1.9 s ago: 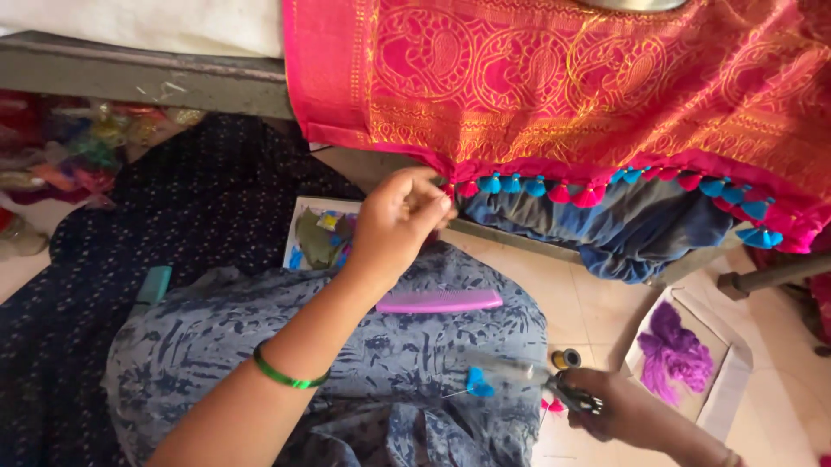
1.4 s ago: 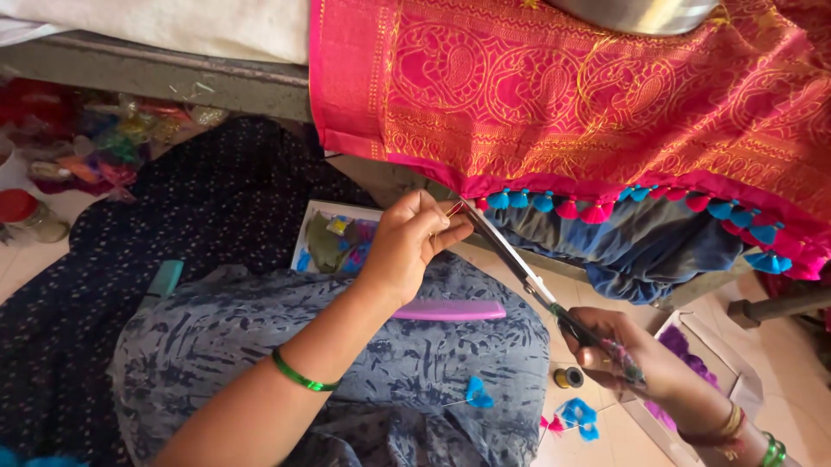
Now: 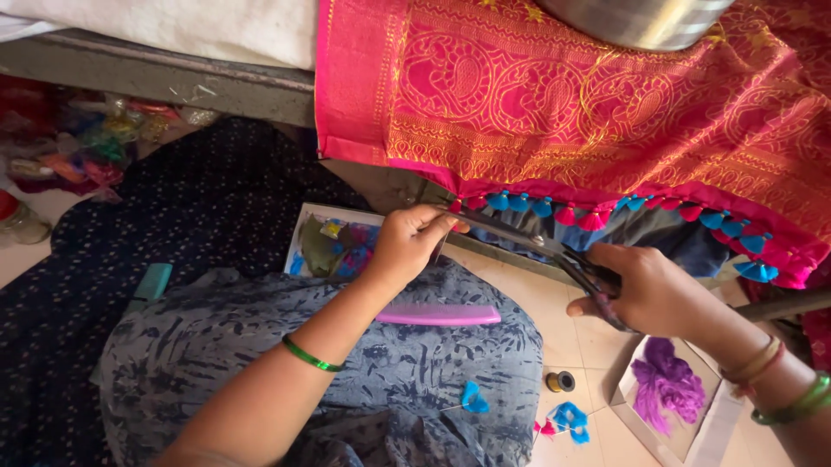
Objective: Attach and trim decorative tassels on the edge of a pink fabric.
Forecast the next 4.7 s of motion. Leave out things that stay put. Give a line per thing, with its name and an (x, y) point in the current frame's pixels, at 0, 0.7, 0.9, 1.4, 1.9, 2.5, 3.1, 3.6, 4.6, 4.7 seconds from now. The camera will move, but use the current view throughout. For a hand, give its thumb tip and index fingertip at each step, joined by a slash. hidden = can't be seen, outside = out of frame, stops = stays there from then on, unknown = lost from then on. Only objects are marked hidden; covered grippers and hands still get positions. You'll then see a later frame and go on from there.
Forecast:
black-handled metal scissors: (548, 245) (522, 245) (525, 254) (480, 344) (460, 361) (460, 361) (460, 361) (460, 361) (471, 348) (467, 348)
pink fabric with gold pattern: (571, 117) (544, 123) (544, 123) (544, 123) (544, 123) (544, 123) (544, 123) (583, 145) (573, 171) (568, 174)
pink thread scrap: (454, 223) (456, 231) (457, 238) (399, 243) (393, 252) (385, 253) hidden hidden hidden hidden
left hand: (453, 219)/(462, 225) (450, 228)/(460, 230) (452, 230)/(457, 233) (393, 247)/(398, 245) (385, 250)/(396, 249) (379, 259)/(374, 245) (402, 251)/(379, 211) (468, 207)/(475, 204) (497, 192)/(502, 195) (499, 199)/(503, 196)
right hand: (568, 310)/(601, 278) (534, 311)/(567, 274) (541, 318)/(576, 291) (520, 377)/(521, 359) (406, 279)/(401, 269) (397, 275)/(399, 270) (528, 293)/(527, 293) (602, 436)/(607, 443) (537, 374)/(533, 364) (532, 382)/(514, 361)

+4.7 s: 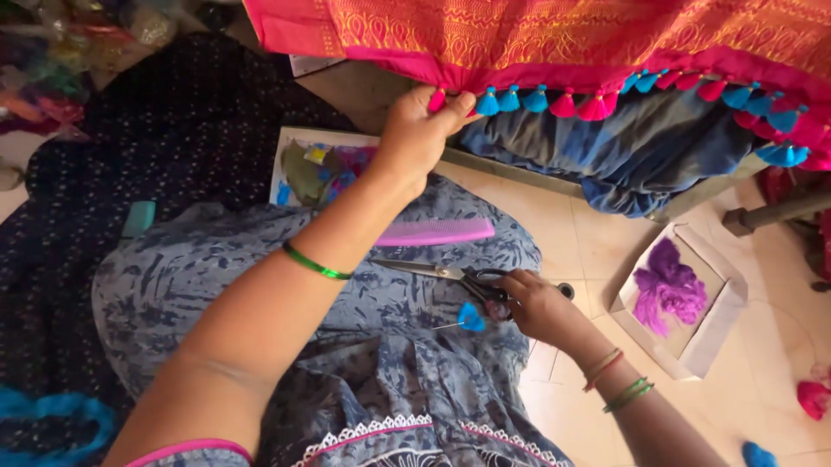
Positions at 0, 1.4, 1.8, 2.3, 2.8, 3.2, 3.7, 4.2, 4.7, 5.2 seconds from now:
black-handled metal scissors: (452, 274) (558, 182) (557, 180) (585, 191) (592, 178) (541, 249) (496, 277) stops
pink fabric with gold pattern: (545, 39) (551, 17) (549, 16) outside outside outside (555, 20) (506, 49) stops
left hand: (472, 98)/(478, 94) (445, 121)/(444, 126) (443, 118)/(443, 125) (466, 98)/(469, 101) (478, 120)/(477, 118) (431, 51)/(446, 60) (503, 110)/(503, 110) (421, 322)/(418, 318) (416, 320)/(419, 309) (430, 315)/(427, 306)
right hand: (516, 302)/(497, 282) (587, 250)/(601, 219) (584, 247)/(612, 215) (622, 253)/(638, 221) (631, 238)/(635, 208) (572, 295)/(578, 265) (530, 307)/(516, 277) (560, 325)/(564, 327) (573, 345)/(579, 349) (557, 344)/(560, 344)

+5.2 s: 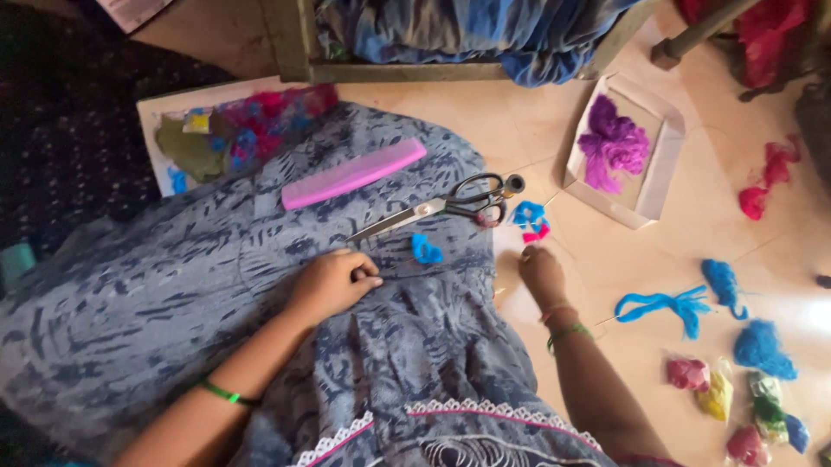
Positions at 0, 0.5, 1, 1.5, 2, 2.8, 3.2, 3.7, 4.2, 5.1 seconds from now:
blue thread tassel: (426, 249) (426, 249) (326, 239) (259, 272) stops
blue thread tassel: (528, 214) (528, 214) (528, 214) (528, 214) (522, 220) (510, 184) (402, 221) (351, 255) (334, 266) (303, 161)
left hand: (376, 283)/(370, 274) (386, 280)/(377, 274) (284, 281)/(274, 282) (200, 285)/(189, 283) (221, 274)/(212, 271) (232, 276)/(225, 271) (343, 238)/(335, 224) (347, 272)/(341, 231) (355, 229)/(369, 227) (222, 79)/(245, 75)
right hand: (521, 257)/(524, 256) (527, 208)/(527, 208) (474, 189)/(476, 185) (558, 211)/(561, 210) (529, 230)/(529, 230) (557, 193)/(554, 190) (459, 188)/(457, 177) (417, 172)/(417, 175) (380, 202)/(374, 196) (300, 106)/(298, 111)

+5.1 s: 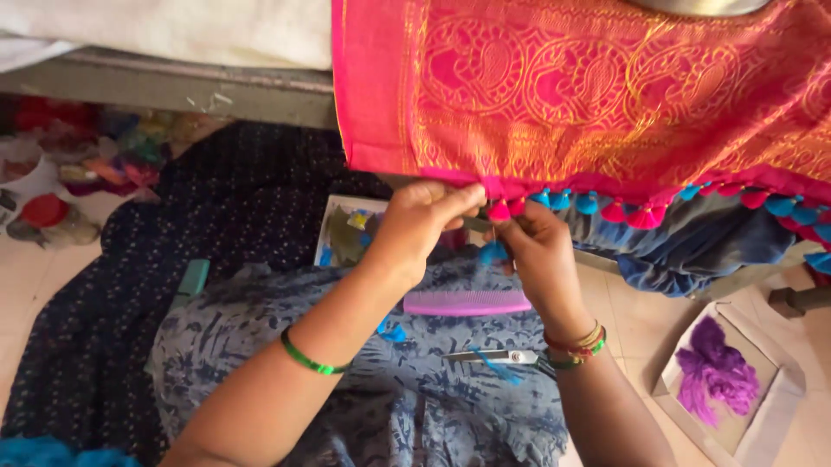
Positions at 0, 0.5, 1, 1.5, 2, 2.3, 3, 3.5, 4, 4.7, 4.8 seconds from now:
pink fabric with gold pattern: (578, 101) (574, 93) (564, 101) (568, 104) (563, 104) (557, 107) (557, 93) (560, 87) (571, 93) (578, 106) (583, 115)
blue thread tassel: (492, 253) (488, 244) (473, 244) (464, 241) (448, 242) (459, 240) (436, 232) (445, 222) (466, 190) (438, 191) (457, 224)
left hand: (472, 192)/(477, 191) (479, 211)/(483, 213) (467, 208)/(477, 204) (456, 213)/(461, 218) (456, 212)/(467, 215) (453, 212)/(465, 218) (463, 209)/(470, 226) (455, 194)/(463, 210) (454, 207)/(467, 215) (439, 192)/(440, 206) (444, 205)/(444, 215)
right hand: (497, 218)/(493, 220) (500, 228)/(498, 224) (492, 228)/(489, 220) (473, 226)/(466, 215) (469, 223)/(462, 211) (469, 224)/(464, 217) (486, 201)/(494, 182) (505, 178)/(517, 180) (533, 173)/(539, 171) (464, 343)/(470, 340) (481, 345)/(486, 338)

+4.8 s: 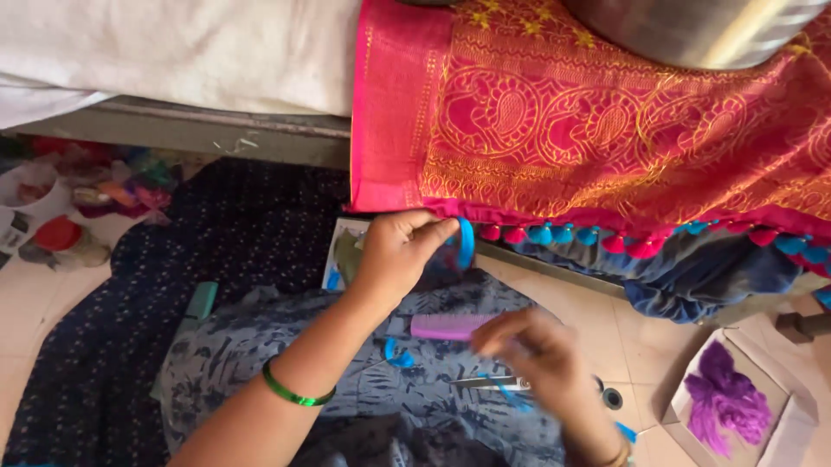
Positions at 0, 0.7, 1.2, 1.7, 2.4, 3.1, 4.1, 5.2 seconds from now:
pink fabric with gold pattern: (587, 136) (528, 152) (528, 152) (528, 152) (528, 152) (528, 152) (547, 138) (550, 137)
blue thread tassel: (397, 354) (398, 342) (389, 299) (370, 301) (391, 281) (442, 295) (449, 314) (452, 278)
blue thread tassel: (464, 243) (445, 216) (445, 216) (445, 216) (445, 216) (445, 216) (445, 216) (442, 265)
left hand: (448, 220)/(448, 230) (388, 347)/(377, 343) (372, 313)/(364, 308) (354, 316)/(351, 314) (395, 298)/(400, 296) (437, 297)/(442, 283) (436, 228)/(442, 216) (454, 254)/(465, 255)
right hand: (487, 361)/(492, 353) (600, 429)/(602, 438) (502, 381)/(514, 376) (441, 343)/(439, 343) (420, 315)/(395, 305) (469, 280)/(467, 271) (468, 289)/(464, 284) (474, 255)/(471, 258)

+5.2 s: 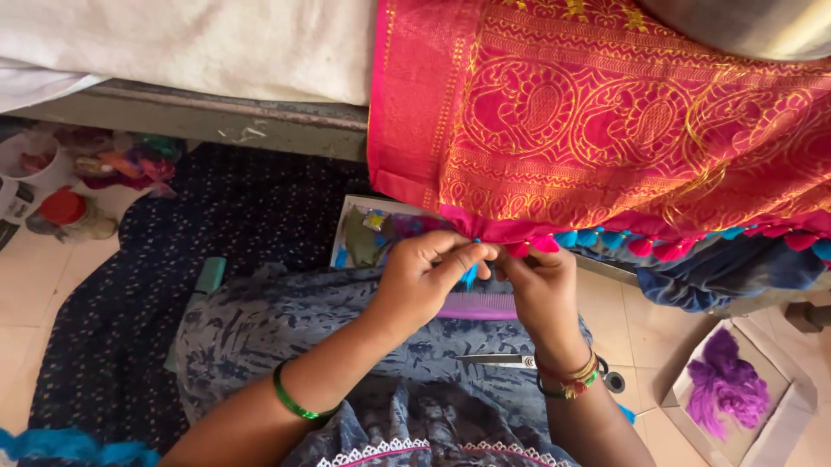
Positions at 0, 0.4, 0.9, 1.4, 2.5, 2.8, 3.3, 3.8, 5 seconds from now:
pink fabric with gold pattern: (597, 130) (597, 125) (602, 124) (614, 128) (623, 124) (620, 123) (607, 134) (604, 130) (615, 122)
blue thread tassel: (473, 274) (473, 276) (480, 278) (477, 288) (520, 252) (497, 259) (468, 228) (469, 237) (467, 246)
blue thread tassel: (470, 266) (473, 268) (481, 250) (484, 252) hidden hidden (474, 228) (473, 237) (476, 244)
left hand: (480, 252)/(490, 253) (483, 253)/(492, 253) (487, 260)/(487, 263) (491, 262)/(490, 269) (502, 269)/(495, 267) (491, 264)/(484, 262) (434, 246)/(422, 217) (478, 225)/(462, 231) (491, 215)/(498, 212)
right hand: (497, 251)/(494, 254) (505, 248)/(493, 247) (497, 249)/(492, 251) (500, 254)/(501, 243) (564, 205)/(569, 205) (550, 246)/(564, 258) (631, 387)/(631, 387) unknown

